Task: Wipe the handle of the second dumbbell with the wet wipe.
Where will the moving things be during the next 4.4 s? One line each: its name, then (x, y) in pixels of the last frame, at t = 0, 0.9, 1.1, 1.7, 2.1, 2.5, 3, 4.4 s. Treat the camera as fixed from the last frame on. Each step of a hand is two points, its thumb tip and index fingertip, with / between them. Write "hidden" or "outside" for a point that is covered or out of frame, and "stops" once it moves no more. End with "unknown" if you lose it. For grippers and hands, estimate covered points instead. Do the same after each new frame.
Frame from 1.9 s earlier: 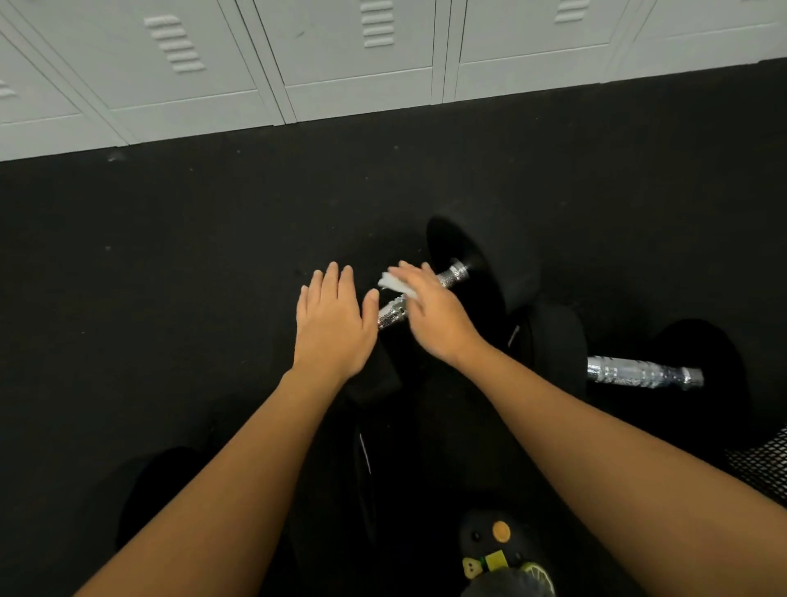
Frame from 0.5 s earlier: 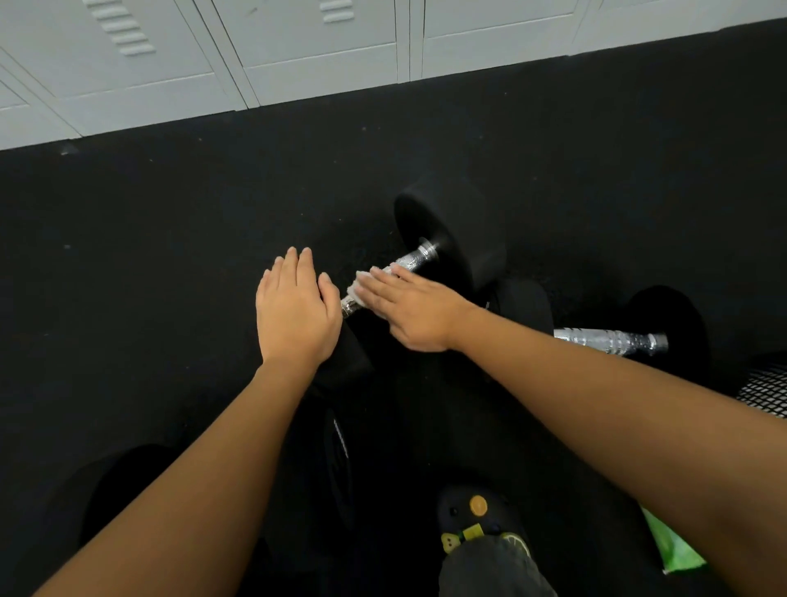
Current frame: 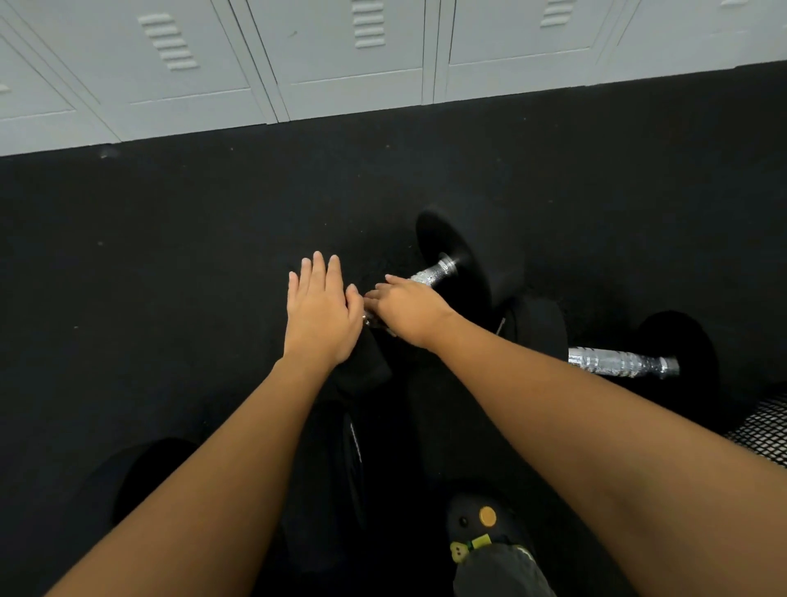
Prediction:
white wet wipe: hidden hidden (384, 326) (386, 304) (385, 304) (386, 312) hidden (395, 314)
right hand: (376, 311)/(360, 298) (375, 310)/(356, 288) (384, 309)/(361, 284) (398, 298)/(374, 272) (400, 301)/(374, 274) (398, 310)/(372, 288) (365, 301)/(376, 305) (410, 322)/(397, 316)

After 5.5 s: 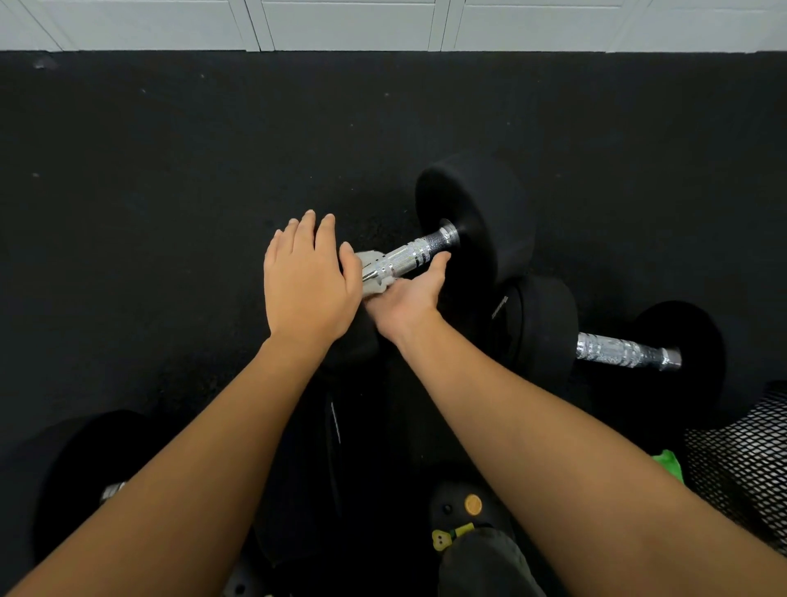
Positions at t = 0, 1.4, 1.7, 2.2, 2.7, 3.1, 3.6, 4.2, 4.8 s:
white wet wipe: (374, 273) (403, 245) (381, 256) (374, 265) (413, 242) (414, 242) (416, 258) (421, 223) (405, 272)
left hand: (342, 243)/(321, 217) (342, 244)/(322, 218) (341, 243)/(320, 218) (341, 244)/(321, 219) (342, 244)/(322, 220) (344, 245)/(323, 221) (382, 240)/(366, 209) (416, 219)/(422, 218) (401, 237)/(397, 256)
right hand: (442, 241)/(362, 253) (399, 249)/(404, 249) (375, 286)/(345, 255) (399, 278)/(379, 236) (434, 258)/(421, 216) (436, 263)/(425, 215) (432, 268)/(412, 243) (481, 164)/(475, 150) (473, 170)/(474, 153)

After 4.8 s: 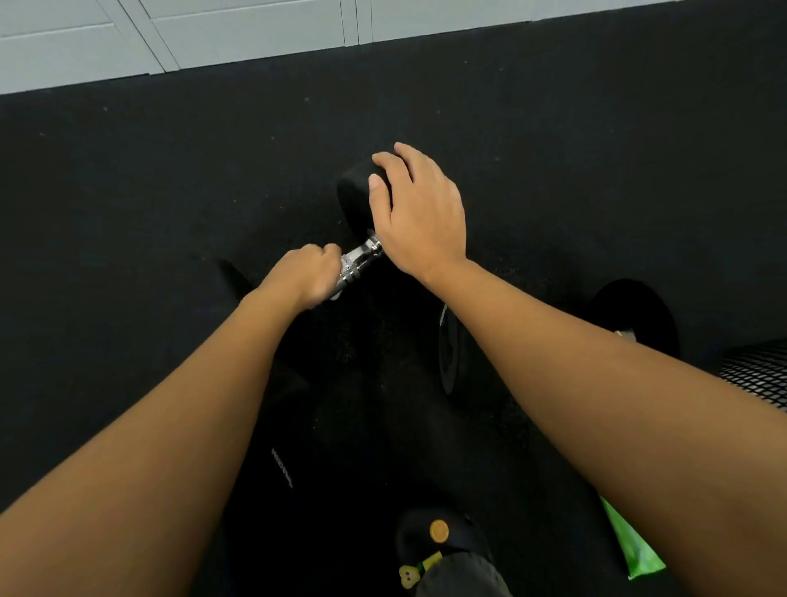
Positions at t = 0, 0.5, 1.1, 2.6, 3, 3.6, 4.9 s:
white wet wipe: (336, 293) (341, 272) (347, 244) (369, 243) (372, 237) (369, 242) (347, 253)
left hand: (323, 257)/(324, 277) (339, 241)/(342, 268) (342, 248)/(342, 272) (379, 257)/(359, 245) (359, 263)/(360, 245) (382, 255)/(359, 244) (324, 289)/(341, 248)

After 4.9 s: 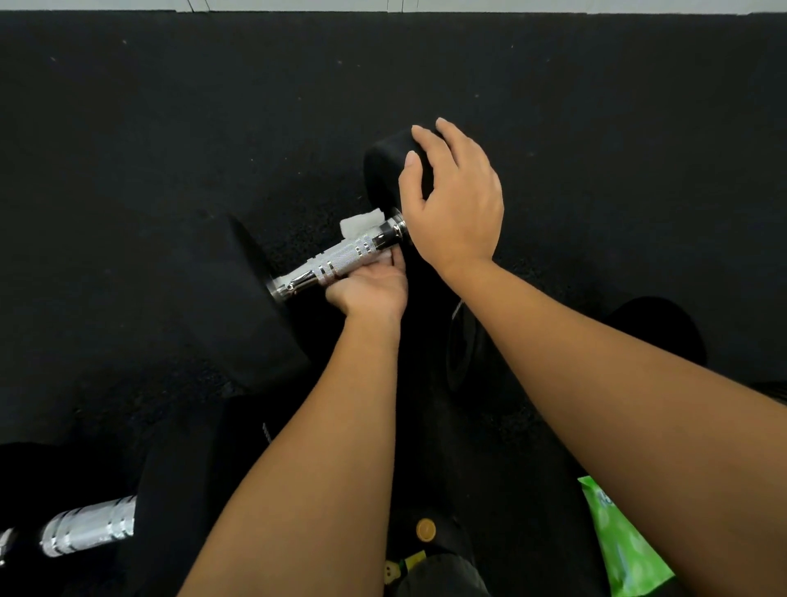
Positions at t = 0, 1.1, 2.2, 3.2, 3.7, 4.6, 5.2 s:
white wet wipe: (365, 230) (380, 253) (364, 264) (306, 283) (316, 287) (324, 275) (327, 281)
left hand: (337, 264)/(360, 224) (402, 273)/(388, 239) (356, 256)/(338, 230) (337, 287)/(321, 276) (333, 286)/(326, 273) (336, 284)/(321, 280) (299, 233)/(304, 235)

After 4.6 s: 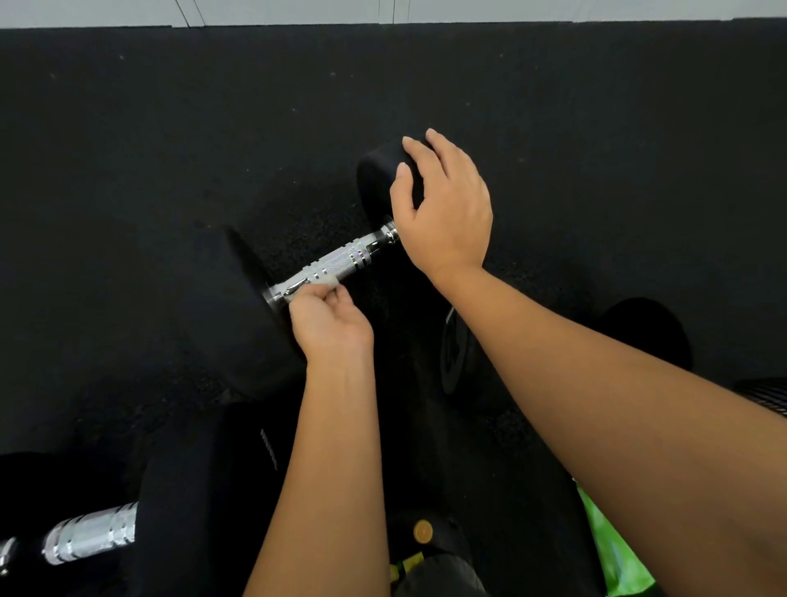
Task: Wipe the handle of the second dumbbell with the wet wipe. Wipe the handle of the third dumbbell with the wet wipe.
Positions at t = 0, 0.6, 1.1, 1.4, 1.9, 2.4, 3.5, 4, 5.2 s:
white wet wipe: (318, 283) (322, 289) (326, 275) (349, 289) (393, 232) (343, 244) hidden hidden (686, 368)
left hand: (330, 291)/(316, 288) (294, 242)/(299, 244) (328, 245)/(325, 242) (361, 293)/(358, 278) (372, 250)/(383, 208) (326, 272)/(329, 239) unknown

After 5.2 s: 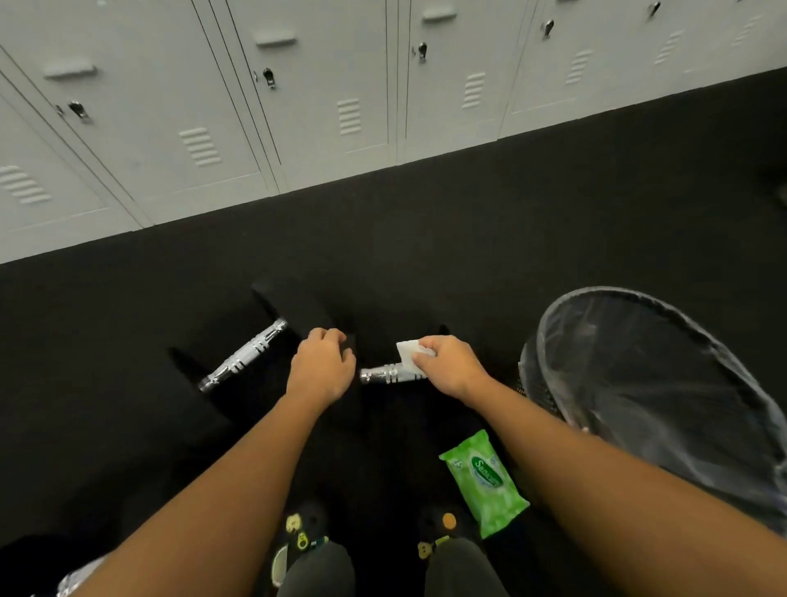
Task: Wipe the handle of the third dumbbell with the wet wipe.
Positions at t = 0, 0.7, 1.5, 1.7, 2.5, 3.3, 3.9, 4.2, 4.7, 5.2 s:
white wet wipe: (414, 354) (379, 375) (370, 371) (384, 372) (370, 371) (374, 366) (381, 366) (388, 371) (389, 370) (396, 365)
left hand: (347, 346)/(340, 334) (355, 356)/(349, 339) stops
right hand: (419, 352)/(419, 367) (403, 406)/(381, 371) (381, 382)/(363, 350) (405, 395)/(384, 361) (378, 381)/(363, 350) (386, 372)/(377, 363) (391, 378)/(382, 349) (409, 387)/(387, 352) (409, 386)/(392, 365) (412, 382)/(396, 358)

